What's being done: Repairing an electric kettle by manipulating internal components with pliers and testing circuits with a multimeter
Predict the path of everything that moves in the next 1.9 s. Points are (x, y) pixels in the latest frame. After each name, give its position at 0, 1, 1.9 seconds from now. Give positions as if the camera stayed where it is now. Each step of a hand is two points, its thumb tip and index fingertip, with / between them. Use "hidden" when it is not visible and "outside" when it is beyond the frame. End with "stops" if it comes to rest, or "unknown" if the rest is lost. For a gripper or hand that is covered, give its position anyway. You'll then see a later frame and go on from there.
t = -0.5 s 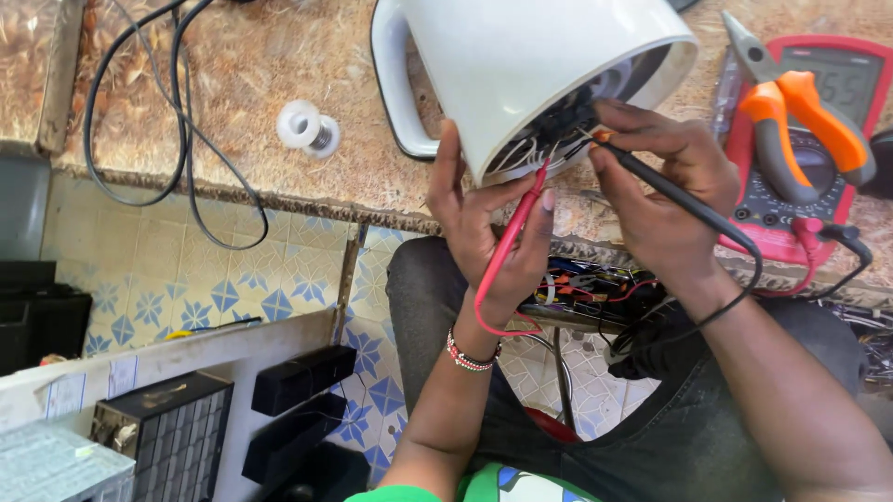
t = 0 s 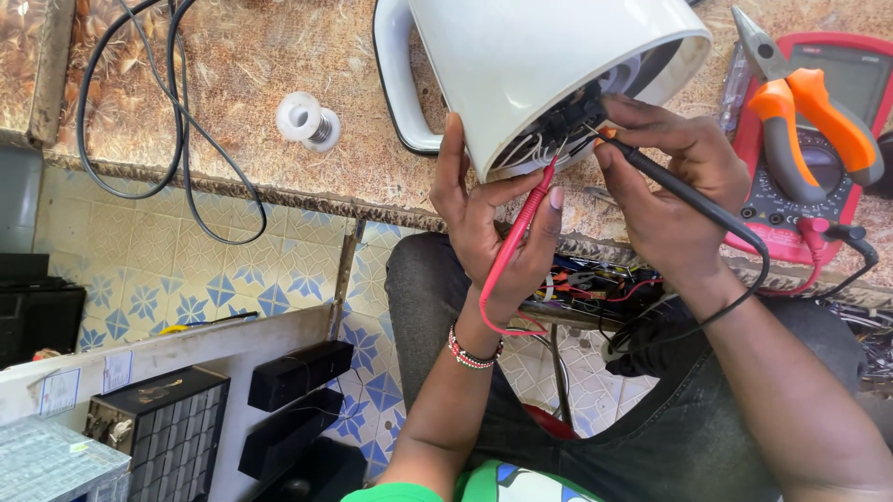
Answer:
red multimeter probe: (520, 223) (405, 269) (374, 51)
black multimeter probe: (678, 187) (672, 195) (704, 204)
left hand: (553, 190)/(538, 174) (400, 237)/(448, 223) outside
right hand: (602, 138)/(628, 138) (596, 146)/(624, 145) (632, 164)/(659, 151)

